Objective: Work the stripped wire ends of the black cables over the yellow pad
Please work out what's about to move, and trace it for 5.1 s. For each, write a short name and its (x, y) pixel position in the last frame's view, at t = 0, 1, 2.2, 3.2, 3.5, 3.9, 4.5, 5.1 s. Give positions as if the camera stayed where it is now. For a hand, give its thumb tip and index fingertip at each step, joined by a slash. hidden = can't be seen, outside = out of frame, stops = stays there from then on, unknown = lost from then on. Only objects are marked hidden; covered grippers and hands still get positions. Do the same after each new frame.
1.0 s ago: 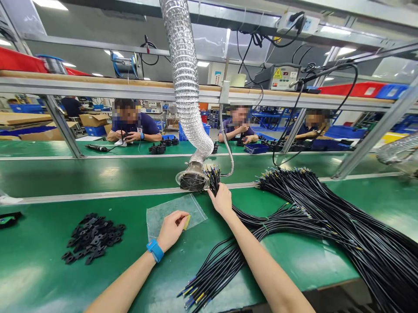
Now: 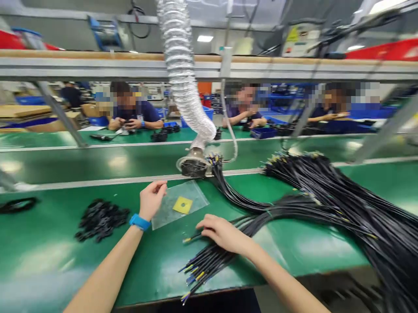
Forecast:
black cable with stripped ends: (198, 236) (192, 206) (195, 201) (192, 203) (192, 205) (192, 208) (194, 201) (192, 207)
small black plastic clip: hidden (122, 208) (168, 185) (185, 202) (186, 205) (190, 208) (191, 200) (189, 206)
left hand: (165, 186)/(166, 185) (125, 212)/(129, 213) (170, 187)/(169, 184) (187, 205)/(188, 200) (190, 208)/(190, 204) (193, 210)/(194, 207) (190, 202)/(190, 195) (192, 211)/(191, 207)
right hand: (201, 231)/(195, 230) (194, 206)/(192, 208) (197, 200)/(195, 204) (194, 202)/(192, 205) (194, 204)/(191, 204) (193, 206)/(192, 213) (196, 201)/(192, 203) (194, 205)/(192, 211)

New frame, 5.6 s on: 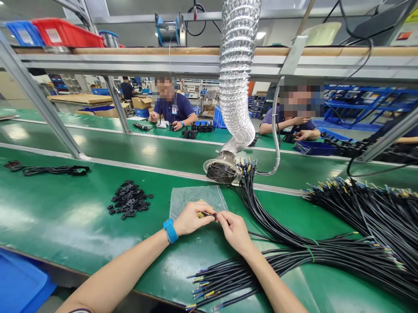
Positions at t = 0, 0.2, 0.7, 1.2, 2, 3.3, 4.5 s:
black cable with stripped ends: (217, 217) (217, 212) (228, 198) (221, 206) (221, 206) hidden hidden
small black plastic clip: (215, 216) (215, 211) (224, 193) (213, 202) stops
small black plastic clip: hidden hidden hidden hidden (172, 175) (197, 191) (206, 201)
left hand: (214, 216)/(216, 217) (214, 213)/(216, 208) (198, 195)/(197, 188) (149, 199)/(150, 199) (175, 172)/(176, 175) (198, 190)/(198, 187) (206, 201)/(208, 198)
right hand: (218, 212)/(215, 222) (218, 210)/(215, 217) (230, 204)/(223, 197) (217, 218)/(217, 216) (215, 265)/(218, 269) (218, 206)/(214, 206) (217, 208)/(212, 208)

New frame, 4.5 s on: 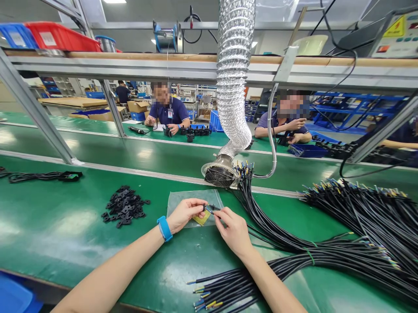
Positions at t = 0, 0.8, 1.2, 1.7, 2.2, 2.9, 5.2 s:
black cable with stripped ends: (214, 214) (214, 216) (216, 213) (216, 218) (218, 212) (222, 209) hidden
small black plastic clip: (205, 207) (211, 214) (213, 211) (213, 216) (214, 210) (217, 206) hidden
left hand: (206, 207)/(208, 204) (209, 215)/(217, 208) (210, 214)/(215, 199) (211, 217)/(217, 202) (215, 219)/(217, 202) (205, 208)/(207, 196) unknown
right hand: (217, 214)/(212, 214) (216, 214)/(213, 221) (216, 211)/(214, 218) (217, 216)/(216, 226) (218, 212)/(216, 218) (221, 209)/(218, 208) (202, 267)/(211, 248)

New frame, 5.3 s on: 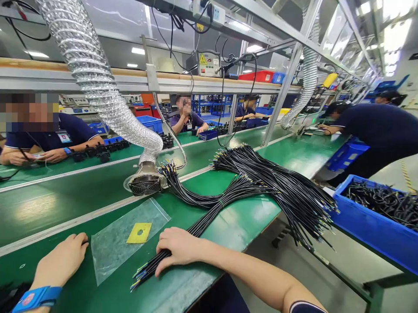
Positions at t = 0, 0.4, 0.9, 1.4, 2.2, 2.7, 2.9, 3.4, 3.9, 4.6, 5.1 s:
black cable with stripped ends: hidden (159, 249) (150, 245) (149, 230) (149, 224) (146, 225) (146, 229) stops
small black plastic clip: hidden hidden hidden hidden (130, 222) (134, 226) (139, 229) (148, 232) stops
left hand: (83, 239)/(87, 248) (87, 238)/(89, 243) (86, 240)/(87, 241) (86, 241)/(88, 240) (126, 222)/(130, 221) (131, 225)/(134, 222) (138, 229)/(138, 228) (149, 232)/(149, 233) (148, 229)/(147, 226) (145, 231)/(146, 224) (144, 232)/(148, 229)
right hand: (155, 274)/(160, 255) (157, 258)/(161, 252) (144, 245)/(156, 250) (149, 229)/(145, 231) (149, 223)/(147, 226) (149, 225)/(146, 226) (149, 228)/(146, 229) (148, 228)/(153, 241) (147, 228)/(146, 234) (145, 230)/(146, 233) (147, 229)/(157, 240)

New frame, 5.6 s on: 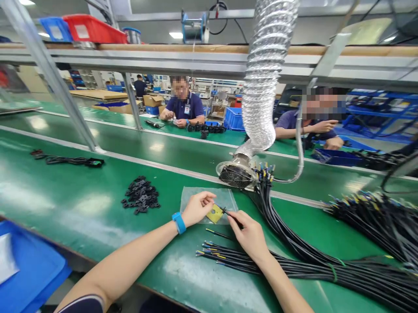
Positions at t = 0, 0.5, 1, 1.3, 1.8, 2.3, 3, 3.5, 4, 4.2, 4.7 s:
black cable with stripped ends: (229, 214) (236, 199) (239, 204) stops
black cable with stripped ends: (221, 236) (221, 236) (221, 236) (223, 233) (231, 216) (226, 213) (226, 214) (227, 213) (228, 214) (234, 210) (233, 210)
small black plastic clip: (225, 210) (233, 195) stops
small black plastic clip: hidden hidden hidden hidden (146, 167) (161, 170) hidden hidden (209, 186) (219, 194) (223, 200)
left hand: (214, 203)/(218, 198) (202, 195)/(207, 196) (145, 179)/(145, 181) (140, 181)/(141, 183) (147, 168)/(149, 163) (162, 169)/(165, 164) (167, 178)/(169, 180) (177, 177)/(178, 178) (209, 186)/(210, 187) (222, 192)/(222, 194) (226, 199)/(226, 199)
right hand: (232, 216)/(226, 214) (237, 199)/(238, 198) (222, 244)/(226, 250) (223, 237)/(224, 235) (229, 214)/(228, 218) (228, 213)/(224, 214) (227, 213)/(222, 214) (229, 212)/(223, 210) (230, 213)/(225, 214) (238, 210)/(231, 210) (236, 210)/(229, 211)

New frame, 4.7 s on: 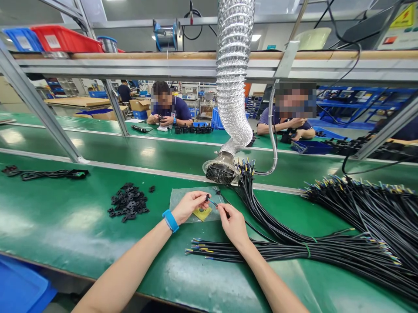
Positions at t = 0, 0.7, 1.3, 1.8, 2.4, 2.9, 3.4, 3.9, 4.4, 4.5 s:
small black plastic clip: (208, 197) (207, 198) (207, 200) (212, 205) (215, 210) (214, 210) (216, 206) (215, 208) (217, 205) (221, 200)
left hand: (209, 196)/(211, 197) (210, 198)/(210, 198) (209, 199)/(209, 197) (213, 205)/(213, 198) (214, 210)/(217, 212) (212, 209)/(215, 210) (215, 208)/(214, 194) (217, 212)/(215, 207) (210, 204)/(209, 195) (201, 195)/(202, 191)
right hand: (220, 206)/(214, 208) (221, 206)/(217, 207) (219, 209)/(214, 209) (218, 208)/(213, 211) (219, 209)/(214, 219) (219, 210)/(214, 218) (218, 207)/(216, 213) (216, 210)/(216, 221) (218, 208)/(219, 208) (221, 202)/(223, 203)

